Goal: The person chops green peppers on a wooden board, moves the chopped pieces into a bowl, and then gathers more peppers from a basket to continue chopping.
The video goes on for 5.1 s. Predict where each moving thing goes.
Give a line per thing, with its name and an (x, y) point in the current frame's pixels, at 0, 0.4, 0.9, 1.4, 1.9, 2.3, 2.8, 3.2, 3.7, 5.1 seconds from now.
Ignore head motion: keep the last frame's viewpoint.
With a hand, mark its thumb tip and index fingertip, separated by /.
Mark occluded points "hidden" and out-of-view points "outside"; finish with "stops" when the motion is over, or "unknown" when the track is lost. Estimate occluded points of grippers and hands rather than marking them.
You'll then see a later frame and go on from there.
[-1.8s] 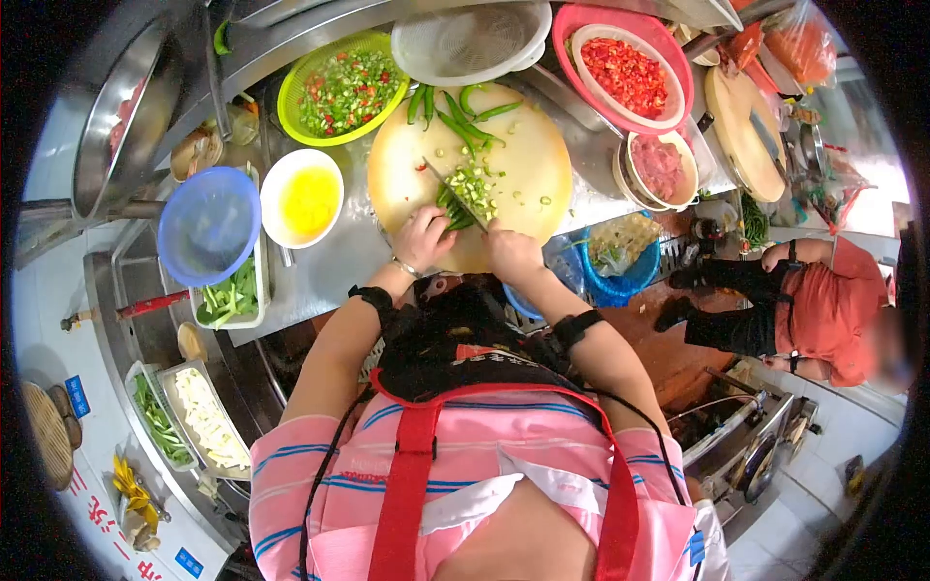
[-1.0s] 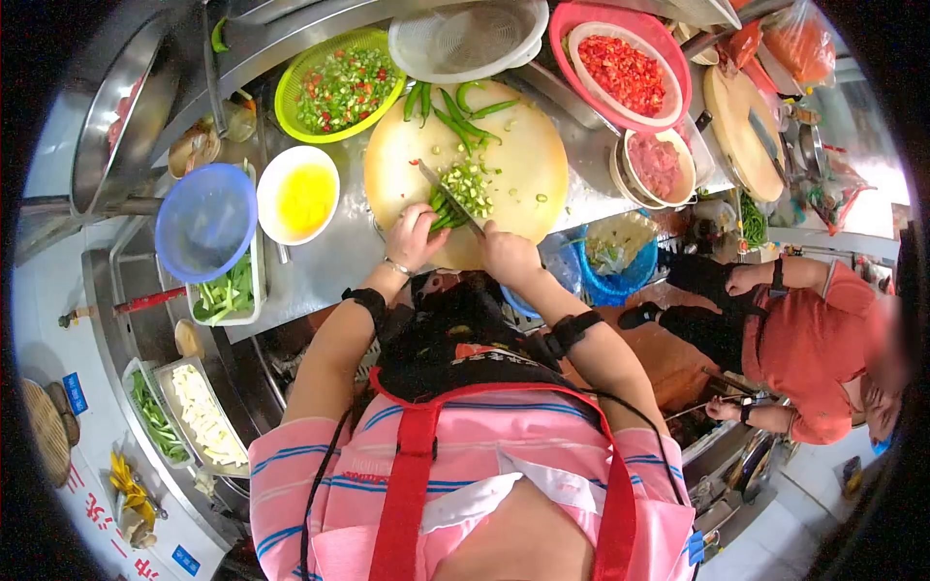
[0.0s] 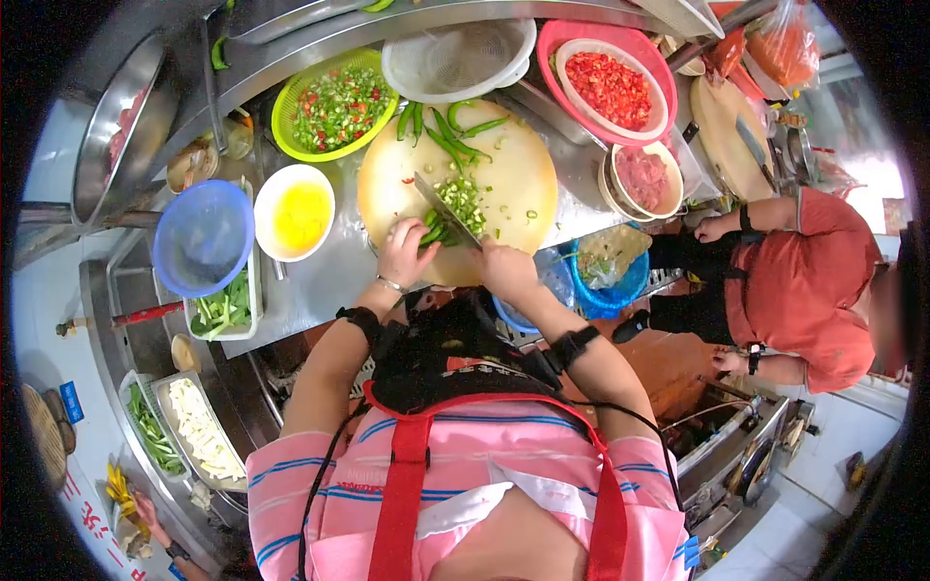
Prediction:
steel cleaver: (448, 212) (439, 216) (432, 219) (434, 219) (423, 225) (418, 234) (562, 223) (504, 242) (410, 135) (537, 204)
bunch of cut green peppers: (449, 218) (446, 218) (447, 216) (449, 214) (453, 213) (454, 214) (467, 213) (486, 214) (370, 90) (340, 103)
left hand: (435, 242)/(426, 231) (425, 246)/(416, 236) (426, 243)/(418, 236) (418, 246)/(413, 242) (411, 250)/(407, 248) (409, 253)/(405, 252) (469, 242)/(458, 190) (503, 225)/(489, 191) (385, 86)/(363, 71) (460, 160)/(470, 138)
right hand: (473, 254)/(488, 251) (468, 258)/(483, 255) (462, 259)/(477, 253) (465, 262)/(479, 260) (455, 264)/(470, 260) (457, 271)/(466, 263) (562, 259)/(564, 260) (505, 279)/(506, 277) (415, 157)/(420, 152) (547, 259)/(559, 255)

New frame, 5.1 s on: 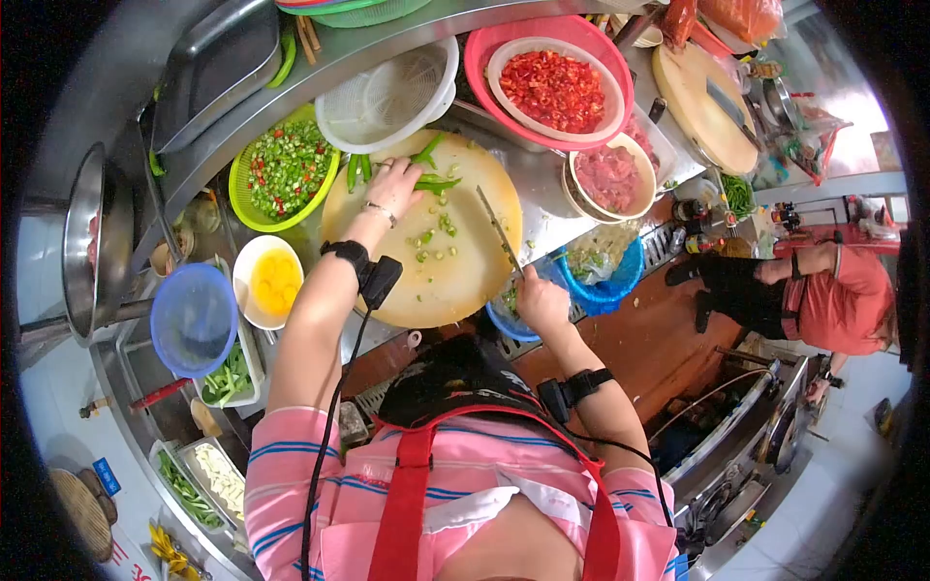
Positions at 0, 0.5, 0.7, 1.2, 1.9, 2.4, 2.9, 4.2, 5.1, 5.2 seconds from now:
steel cleaver: (498, 229) (444, 258) (454, 235) (455, 232) (453, 232) (452, 232) (451, 232) (435, 269) (433, 262) (437, 269)
bunch of long green peppers: (424, 170) (367, 238) (371, 240) (384, 246) (383, 253) (391, 262) (398, 253) (394, 249) (399, 267) (398, 265)
left hand: (414, 198)/(420, 174) (372, 264)/(363, 243) (382, 275)/(369, 244) (392, 288)/(389, 274) (370, 266)/(385, 255) (366, 257)/(379, 227) (410, 278)/(398, 256) (407, 279)/(404, 273) (387, 266)/(395, 258) (386, 267)/(393, 258)
right hand: (518, 285)/(530, 279) (484, 295)/(491, 289) (492, 275)/(500, 271) (490, 276)/(498, 272) (496, 279)/(497, 271) (488, 277)/(495, 272) (491, 278)/(496, 271) (474, 310)/(483, 304) (481, 300)/(484, 293) (482, 298)/(485, 292)

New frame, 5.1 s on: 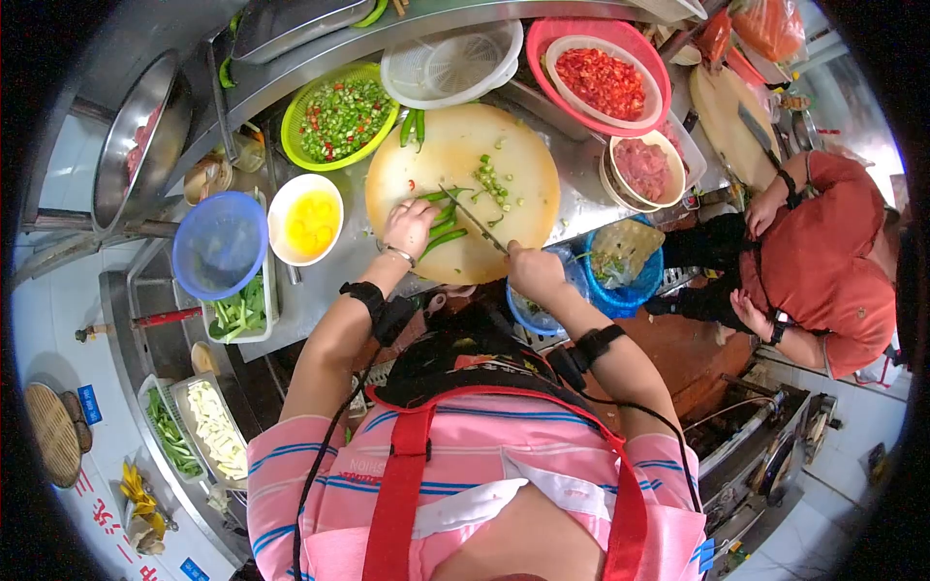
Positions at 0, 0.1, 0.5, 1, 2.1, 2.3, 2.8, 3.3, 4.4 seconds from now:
steel cleaver: (474, 219) (477, 227) (482, 230) (468, 209) (562, 224) (506, 241) (504, 213) stops
pair of green peppers: (413, 128) (413, 128) (413, 128) (413, 128) (413, 128) (415, 122) (451, 163) (416, 171) (427, 173)
left hand: (427, 219)/(436, 212) (426, 219)/(435, 213) (422, 205)/(425, 195) (416, 213)/(420, 200) (458, 174)/(467, 158) (416, 142)/(429, 127) (428, 153)/(446, 139) (404, 192)/(398, 166) (421, 187)/(428, 148)
right hand: (515, 261)/(519, 257) (516, 260)/(519, 256) (517, 267)/(524, 264) (499, 251)/(511, 248) (579, 278)/(586, 277) (542, 281)/(551, 280) (533, 260)/(541, 261) (523, 270)/(539, 261) (531, 263)/(541, 260)

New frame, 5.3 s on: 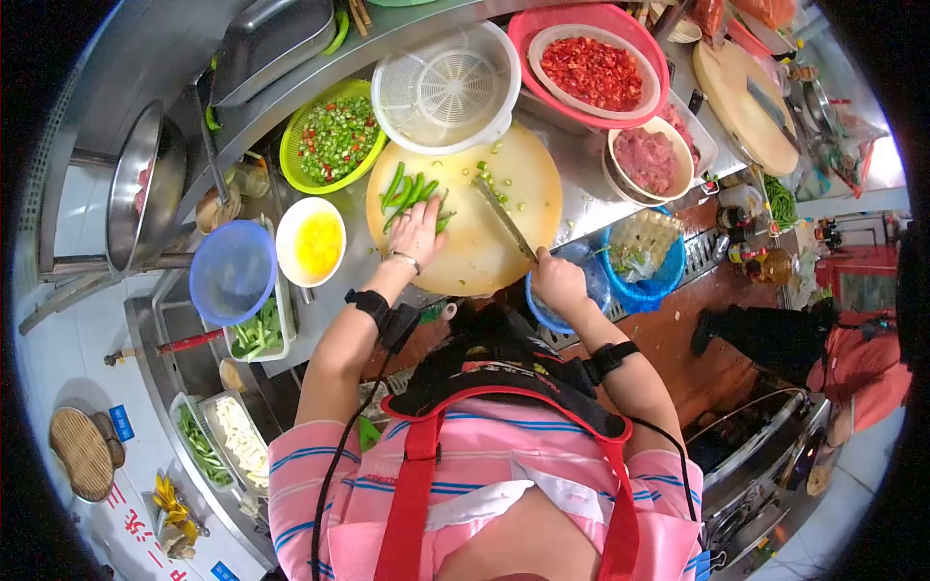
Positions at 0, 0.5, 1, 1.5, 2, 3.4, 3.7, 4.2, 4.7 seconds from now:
steel cleaver: (504, 219) (505, 218) (485, 243) (474, 242) (490, 237) (487, 294) (514, 229) (467, 258) (477, 253)
bunch of long green peppers: (426, 215) (439, 226) (443, 227) (440, 226) (438, 232) (412, 232) (432, 237) (434, 236) (439, 239)
left hand: (441, 236)/(435, 202) (441, 255)/(434, 244) (452, 254)/(445, 246) (452, 252)/(444, 244) (440, 258)/(442, 233) (395, 264)/(390, 251) (420, 260)/(424, 249) (415, 257)/(419, 252) (414, 254)/(420, 249)
right hand: (536, 266)/(544, 263) (534, 265)/(543, 263) (521, 288)/(534, 284) (512, 285)/(519, 279) (520, 281)/(532, 278) (540, 310)/(547, 301) (555, 264)/(565, 260) (529, 268)/(536, 259) (527, 265)/(535, 253)

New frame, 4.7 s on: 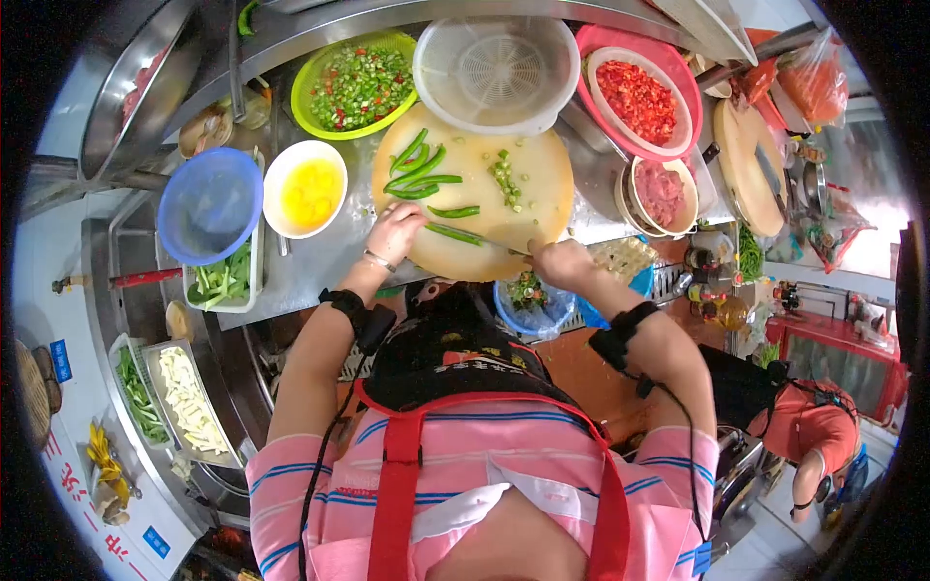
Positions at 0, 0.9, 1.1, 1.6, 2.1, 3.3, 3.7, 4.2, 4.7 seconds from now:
steel cleaver: (481, 240) (496, 235) (490, 232) (494, 247) (510, 221) (505, 208) (475, 209) (513, 223) (471, 201)
left hand: (416, 226)/(424, 222) (433, 221)/(440, 218) (434, 222)/(436, 216) (429, 221)/(431, 219) (417, 210)/(428, 204) (421, 193)/(426, 189) (424, 200)/(426, 197) (400, 184)/(405, 177) (409, 196)/(416, 188)
right hand: (530, 263)/(538, 253) (547, 253)/(556, 243) (543, 250)/(555, 243) (541, 273)/(551, 269) (557, 249)/(569, 242) (549, 235)/(562, 229) (523, 238)/(537, 229) (556, 251)/(568, 244) (528, 217)/(536, 209)

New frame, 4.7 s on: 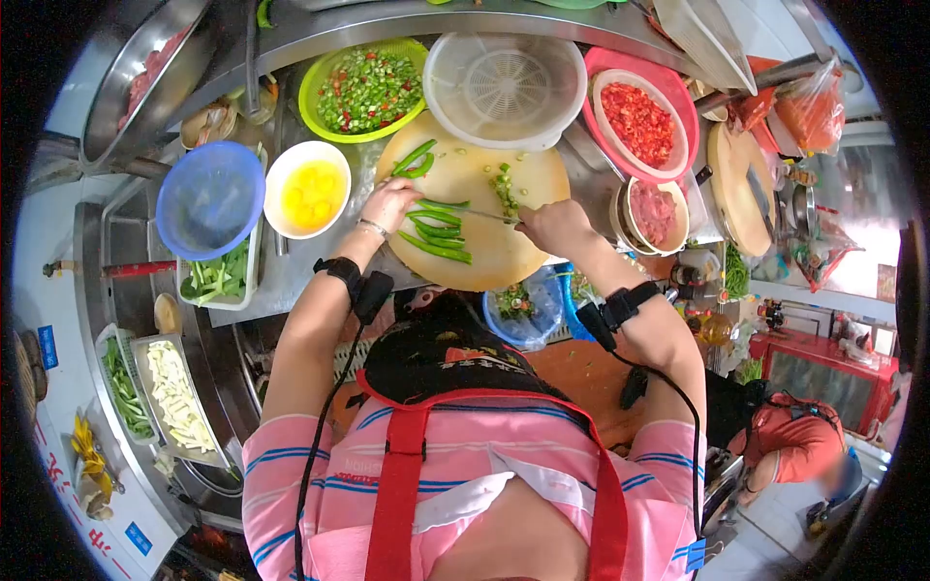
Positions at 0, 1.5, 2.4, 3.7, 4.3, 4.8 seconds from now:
steel cleaver: (472, 212) (499, 231) (478, 231) (464, 211) (472, 224) (459, 219)
bunch of long green peppers: (437, 229) (465, 235) (464, 229) stops
left hand: (410, 203)/(418, 196) (459, 250)/(454, 229) (458, 250)/(449, 236) (454, 250)/(449, 241) (456, 246)/(449, 239) (447, 245)/(449, 238)
right hand: (527, 231)/(535, 224) (523, 282)/(530, 282) (505, 281)/(510, 274) (493, 265)/(501, 258) (496, 271)/(507, 268) (487, 266)/(500, 265)

